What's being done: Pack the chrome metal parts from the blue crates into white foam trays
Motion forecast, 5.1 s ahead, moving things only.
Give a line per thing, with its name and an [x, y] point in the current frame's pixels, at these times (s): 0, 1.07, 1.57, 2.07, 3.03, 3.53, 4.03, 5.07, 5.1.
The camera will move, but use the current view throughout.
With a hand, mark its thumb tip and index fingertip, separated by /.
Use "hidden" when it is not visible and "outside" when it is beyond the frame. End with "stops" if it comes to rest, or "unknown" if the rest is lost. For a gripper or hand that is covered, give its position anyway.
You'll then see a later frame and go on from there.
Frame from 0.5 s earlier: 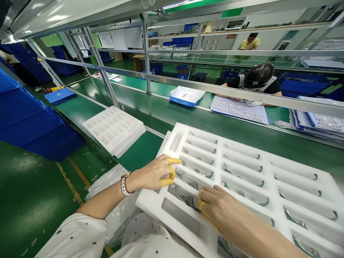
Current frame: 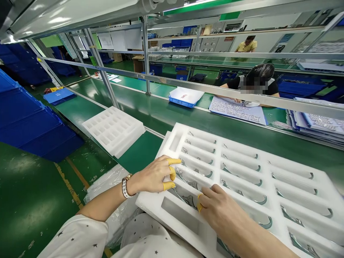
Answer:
curved chrome metal part: hidden outside outside outside outside outside [270, 245] [180, 216] [181, 216]
curved chrome metal part: hidden outside outside outside outside outside [217, 165] [176, 165] [176, 166]
left hand: [173, 184]/[171, 183] [173, 183]/[174, 186] [171, 169]/[171, 163] [325, 228]/[324, 215] outside outside [202, 177]/[198, 169] [156, 174]/[160, 170] [156, 174]/[160, 170]
right hand: [208, 211]/[211, 222] [309, 242]/[282, 232] unknown

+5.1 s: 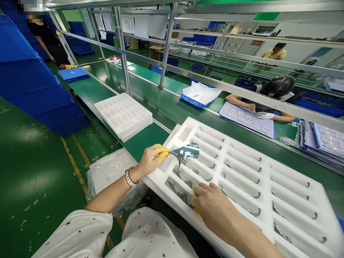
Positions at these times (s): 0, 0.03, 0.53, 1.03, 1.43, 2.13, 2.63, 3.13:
curved chrome metal part: [185, 151] [186, 151] [189, 166] [173, 189] [176, 152] [169, 154] [170, 153] [171, 152]
left hand: [168, 154]/[171, 152] [168, 154]/[171, 153] [167, 160]/[173, 158] [159, 163]/[170, 160] [164, 162]/[164, 141] [161, 161]/[167, 145] [167, 159]/[173, 149] [168, 151]/[178, 146]
right hand: [206, 206]/[203, 216] [206, 206]/[203, 215] [239, 185]/[224, 173] [197, 199]/[201, 199] [179, 167]/[178, 174] [174, 169]/[172, 171] [173, 169]/[171, 171] [170, 167]/[167, 171]

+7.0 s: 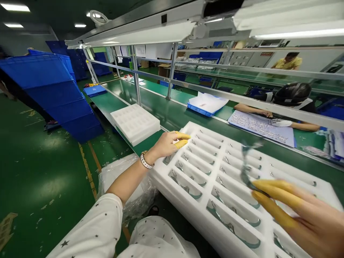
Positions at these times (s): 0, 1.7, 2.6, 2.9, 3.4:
left hand: [184, 142]/[188, 139] [183, 130]/[188, 126] [185, 133]/[188, 129] stops

